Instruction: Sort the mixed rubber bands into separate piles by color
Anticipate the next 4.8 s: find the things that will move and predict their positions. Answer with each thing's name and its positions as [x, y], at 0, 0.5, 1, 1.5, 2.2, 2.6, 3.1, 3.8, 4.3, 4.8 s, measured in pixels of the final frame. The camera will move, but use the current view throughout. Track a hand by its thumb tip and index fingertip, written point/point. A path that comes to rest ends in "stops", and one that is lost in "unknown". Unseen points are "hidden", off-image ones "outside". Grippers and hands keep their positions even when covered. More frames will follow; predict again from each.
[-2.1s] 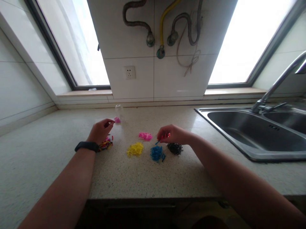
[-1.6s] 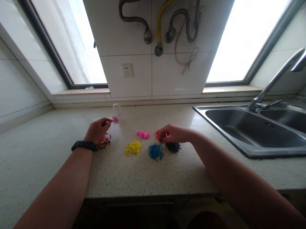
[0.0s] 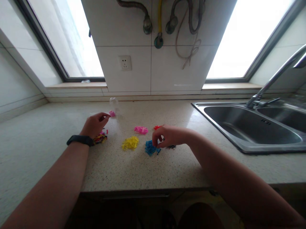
black rubber band: hidden hidden hidden hidden [103, 125] [120, 115] [155, 130] [156, 135] [166, 130] hidden
left hand: [109, 117]/[110, 118] [109, 117]/[109, 117] [106, 118]/[106, 120] [102, 127]/[102, 127] [103, 125]/[102, 126] [121, 116]/[121, 120] [150, 129]/[153, 128] [155, 133]/[154, 131] [159, 140]/[167, 130] [172, 155]/[175, 139]
right hand: [159, 148]/[155, 148] [157, 137]/[155, 136] [172, 119]/[172, 119] [173, 118]/[173, 119] [173, 119]/[172, 120] [172, 120]/[171, 121] stops

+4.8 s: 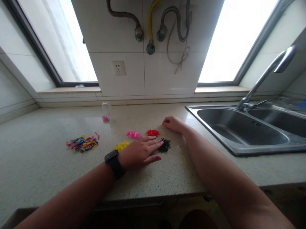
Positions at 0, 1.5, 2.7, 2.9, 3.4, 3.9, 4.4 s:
red rubber band: hidden hidden hidden hidden [118, 129] [157, 123] [156, 122]
left hand: [162, 160]/[166, 143] [96, 118]/[100, 121] [94, 117]/[98, 120] [96, 117]/[99, 121] [97, 119]/[100, 122] stops
right hand: [164, 124]/[163, 125] [163, 125]/[162, 124] [107, 140]/[97, 140] [108, 139]/[99, 140] [126, 130]/[119, 132] [159, 125]/[159, 125] [158, 125]/[158, 124]

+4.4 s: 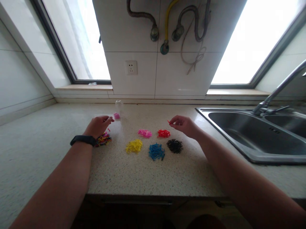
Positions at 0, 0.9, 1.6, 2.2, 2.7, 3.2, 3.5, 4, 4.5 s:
red rubber band: [169, 122] [166, 129] [168, 133] [169, 133] [168, 133] hidden hidden hidden hidden
left hand: [112, 118]/[114, 121] [112, 119]/[114, 122] [113, 119]/[114, 122] [114, 119]/[115, 123] [115, 119]/[116, 123] [115, 119]/[116, 123] [115, 119]/[115, 122] [110, 123]/[109, 124] [111, 129]/[109, 130]
right hand: [170, 126]/[170, 124] [168, 127]/[167, 128] [168, 132]/[168, 134] [169, 136]/[169, 136] [169, 135]/[168, 134] [170, 131]/[168, 131] [171, 128]/[167, 129] [175, 125]/[173, 127] [174, 126]/[173, 128]

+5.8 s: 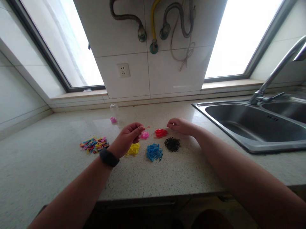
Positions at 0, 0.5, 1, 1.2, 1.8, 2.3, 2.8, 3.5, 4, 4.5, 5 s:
red rubber band: [147, 128] [151, 131] [150, 133] [150, 133] [151, 135] [151, 133] [151, 132] [150, 133] [150, 134] [151, 131] [152, 131]
left hand: [144, 127]/[142, 131] [148, 131]/[147, 134] [150, 132]/[148, 135] [150, 132]/[148, 135] [151, 133]/[150, 135] [151, 135]/[149, 134] [151, 135]/[149, 136] [150, 134]/[148, 133] [150, 134]/[149, 135] [150, 134]/[149, 134] [150, 136]/[151, 134]
right hand: [168, 126]/[168, 128] [155, 129]/[155, 132] [153, 134]/[155, 135] [153, 134]/[155, 135] [153, 135]/[155, 135] [153, 134]/[155, 135] [152, 132]/[154, 133] [152, 135]/[153, 135] [151, 136]/[152, 136] [152, 132]/[154, 132] [154, 132]/[155, 132]

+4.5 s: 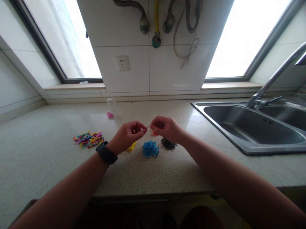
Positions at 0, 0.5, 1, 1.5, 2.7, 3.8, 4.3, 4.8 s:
red rubber band: [148, 127] [150, 127] [161, 127] hidden hidden hidden hidden hidden
left hand: [148, 131]/[146, 131] [148, 133]/[149, 131] [142, 133]/[142, 133] [132, 129]/[133, 130] [101, 132]/[101, 131] [103, 131]/[100, 132] [103, 129]/[104, 129] [105, 130]/[103, 131]
right hand: [150, 128]/[152, 129] [152, 129]/[153, 129] [162, 127]/[162, 128] [164, 123]/[163, 125] [169, 124]/[168, 125] stops

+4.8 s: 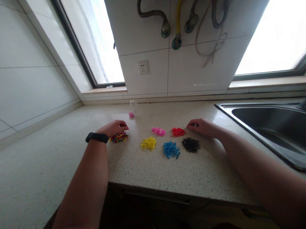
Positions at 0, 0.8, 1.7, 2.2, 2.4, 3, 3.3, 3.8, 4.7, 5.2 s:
pink rubber band: hidden hidden [141, 126] [163, 128] [164, 129] [164, 128] [162, 126] [160, 125] [162, 127] [163, 125]
left hand: [129, 129]/[127, 130] [128, 128]/[128, 129] [142, 123]/[142, 125] [161, 126]/[161, 127] [164, 127]/[164, 128] [163, 127]/[163, 127] [162, 126]/[162, 126] [160, 124]/[160, 124] [162, 126]/[163, 125] [162, 128]/[163, 123]
right hand: [189, 128]/[187, 129] [189, 128]/[187, 129] [188, 128]/[187, 129] [168, 132]/[166, 131] [166, 133]/[165, 133] [168, 131]/[168, 132] [169, 130]/[170, 131] [172, 128]/[173, 130] stops

